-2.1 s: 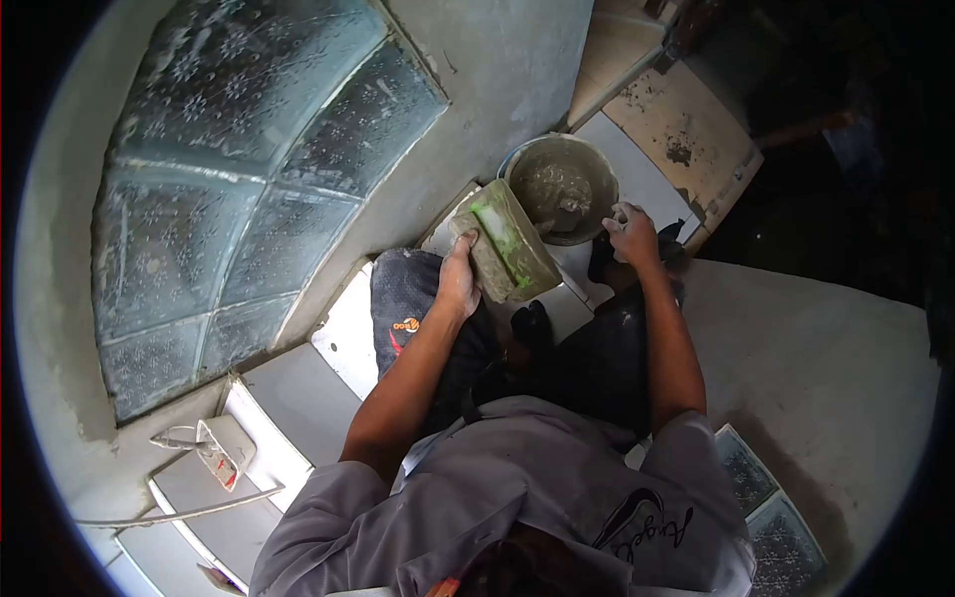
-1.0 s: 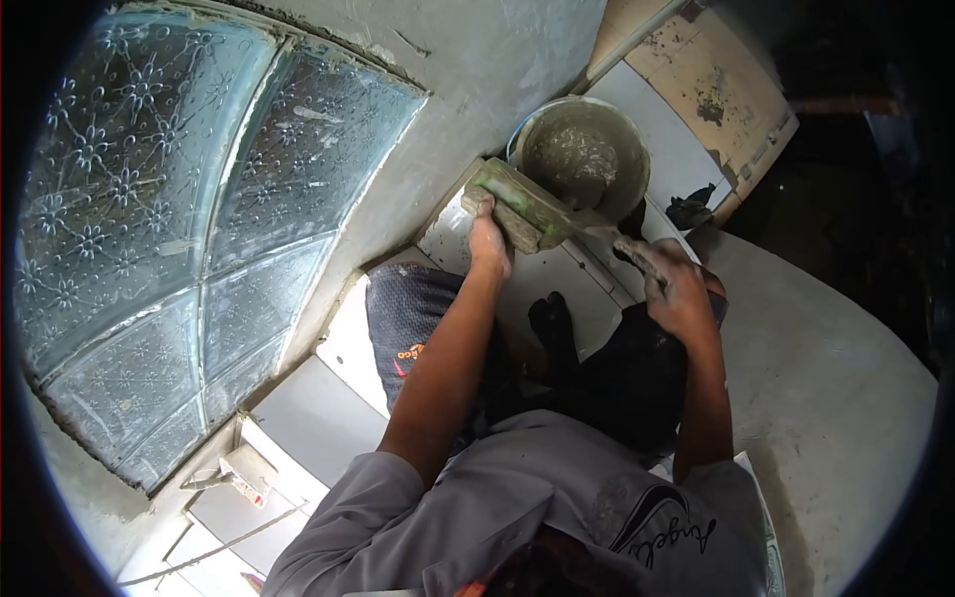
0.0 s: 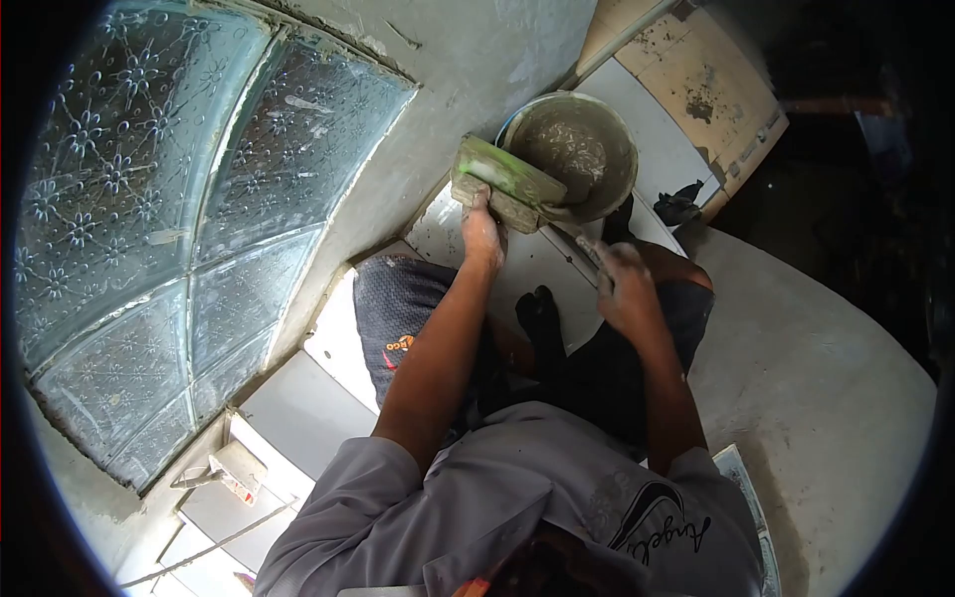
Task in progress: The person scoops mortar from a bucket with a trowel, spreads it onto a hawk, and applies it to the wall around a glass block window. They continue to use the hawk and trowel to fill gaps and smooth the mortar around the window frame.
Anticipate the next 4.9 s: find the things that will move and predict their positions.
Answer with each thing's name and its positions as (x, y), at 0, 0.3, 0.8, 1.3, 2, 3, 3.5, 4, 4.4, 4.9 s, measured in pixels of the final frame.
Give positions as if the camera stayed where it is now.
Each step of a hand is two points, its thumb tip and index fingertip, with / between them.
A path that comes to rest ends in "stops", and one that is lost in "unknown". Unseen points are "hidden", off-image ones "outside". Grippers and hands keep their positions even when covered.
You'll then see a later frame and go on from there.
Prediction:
green plastering hawk: (507, 182) (523, 188) (530, 187) (552, 203) (523, 190) (532, 201) (555, 212) (526, 195) (521, 187) (524, 173)
mortar-covered metal trowel: (576, 236) (589, 197) (585, 204) (611, 190) (595, 245) (596, 163) (618, 170) (598, 240) (598, 168) (592, 208)
left hand: (485, 185)/(487, 178) (494, 191)/(497, 182) (502, 191)/(509, 184) (506, 184)/(532, 177) (478, 186)/(501, 174) (494, 186)/(517, 181) (514, 183)/(539, 182) (491, 178)/(507, 179) (498, 183)/(497, 179) (523, 192)/(507, 178)
right hand: (606, 274)/(597, 240) (606, 239)/(599, 200) (601, 234)/(595, 202) (660, 202)/(643, 197) (627, 270)/(616, 239) (617, 189)/(611, 167) (643, 200)/(631, 173) (630, 270)/(614, 238) (621, 198)/(612, 167) (598, 250)/(602, 212)

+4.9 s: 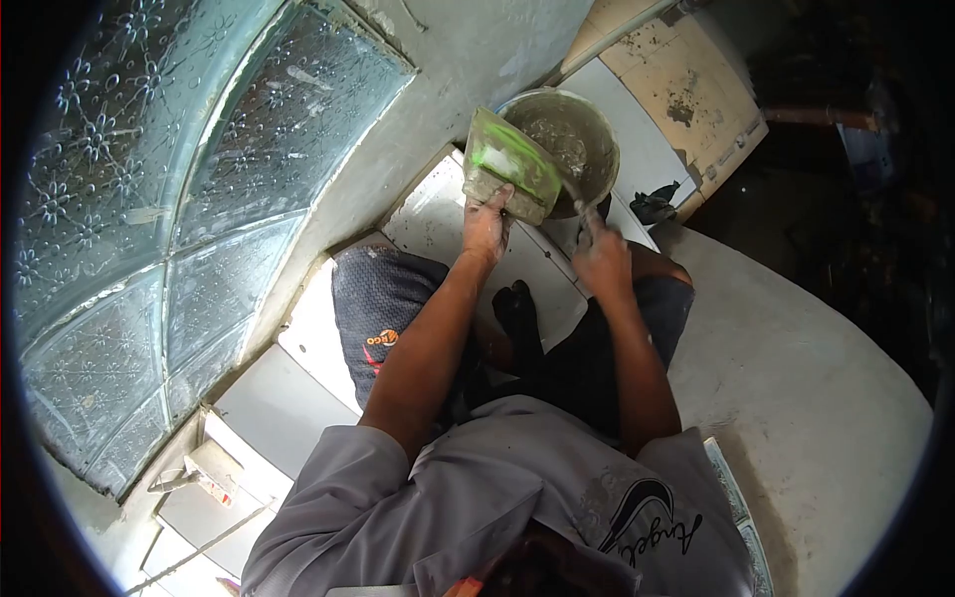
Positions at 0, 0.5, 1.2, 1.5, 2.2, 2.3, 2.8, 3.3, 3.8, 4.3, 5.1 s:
green plastering hawk: (510, 167) (541, 196) (509, 179) (534, 201) (516, 207) (514, 213) (260, 448) (255, 527) (176, 584) hidden hidden
mortar-covered metal trowel: (577, 204) (617, 186) (604, 232) (581, 176) (589, 181) (573, 200) hidden hidden hidden (589, 294) (589, 294)
left hand: (509, 186)/(493, 171) (504, 177)/(525, 175) (481, 170)/(486, 164) (503, 180)/(509, 177) (489, 189)/(492, 183) (489, 200)/(487, 182) (279, 498)/(249, 403) (288, 565)/(267, 497) (358, 589)/(335, 550) unknown
right hand: (582, 246)/(587, 208) (656, 200)/(640, 193) (630, 276)/(628, 247) (598, 209)/(596, 180) (591, 186)/(599, 168) (570, 235)/(578, 205) (491, 450)/(482, 381) (399, 575)/(372, 512) unknown

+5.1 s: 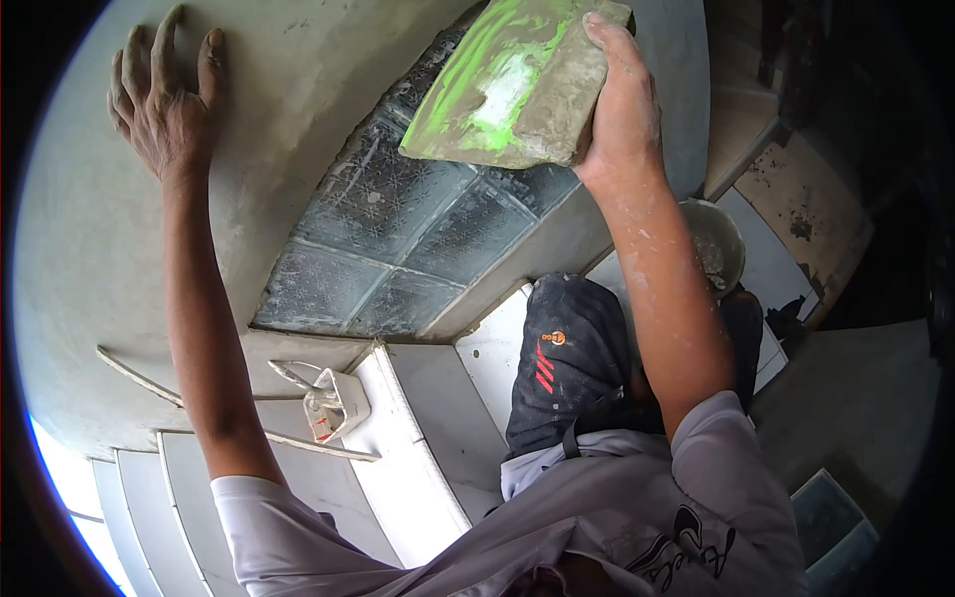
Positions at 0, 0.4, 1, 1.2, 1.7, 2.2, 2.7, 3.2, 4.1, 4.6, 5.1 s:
green plastering hawk: (513, 82) (513, 79) (485, 107) (508, 96) (505, 83) (508, 96) (484, 94) (461, 97) (478, 123) (474, 100) (482, 115)
right hand: (596, 18)/(538, 11) (598, 7)/(535, 2) (563, 32)/(526, 30) (585, 24)/(538, 19) (588, 8)/(527, 3) (580, 25)/(531, 20) (562, 20)/(511, 14) (515, 39)/(506, 38) (531, 77)/(516, 66) (535, 39)/(523, 32) (552, 62)/(540, 47)

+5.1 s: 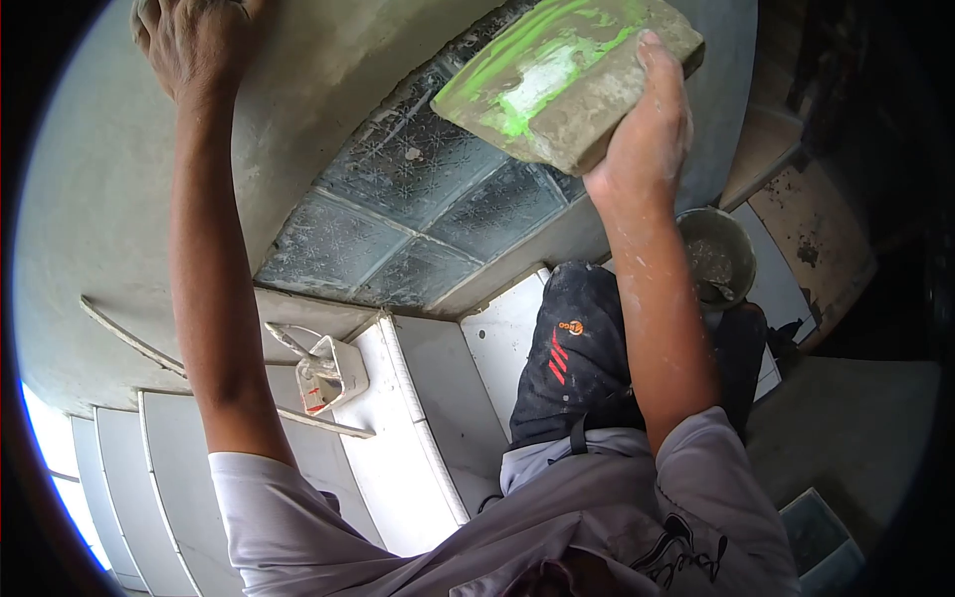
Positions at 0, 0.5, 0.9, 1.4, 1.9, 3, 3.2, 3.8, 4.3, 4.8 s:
green plastering hawk: (566, 82) (703, 229) (625, 196) (665, 209) (813, 219) (588, 61) (576, 60) (564, 49) (551, 51) (546, 51)
right hand: (657, 45)/(633, 28) (720, 219)/(730, 204) (704, 219)/(667, 152) (739, 225)/(710, 174) (865, 248)/(851, 217) (632, 25)/(603, 12) (627, 19)/(598, 7) (632, 2)/outside outside outside

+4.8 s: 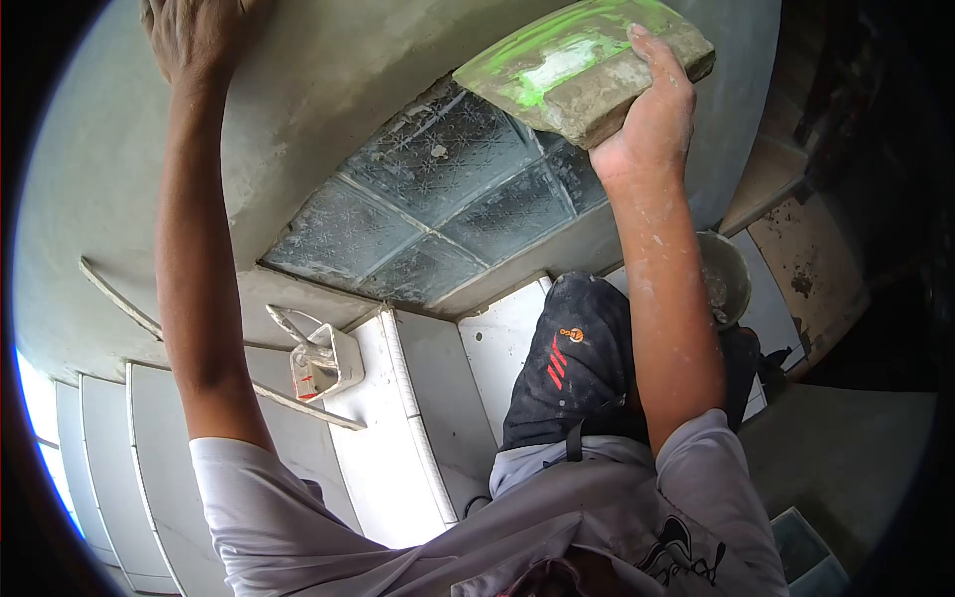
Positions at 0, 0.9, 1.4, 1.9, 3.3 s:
green plastering hawk: (583, 70) (579, 71) (564, 74) (589, 86) (480, 150)
right hand: (637, 29)/(616, 17) (631, 29)/(602, 13) (600, 36)/(586, 43) (632, 60)/(618, 58) (502, 120)/(498, 108)

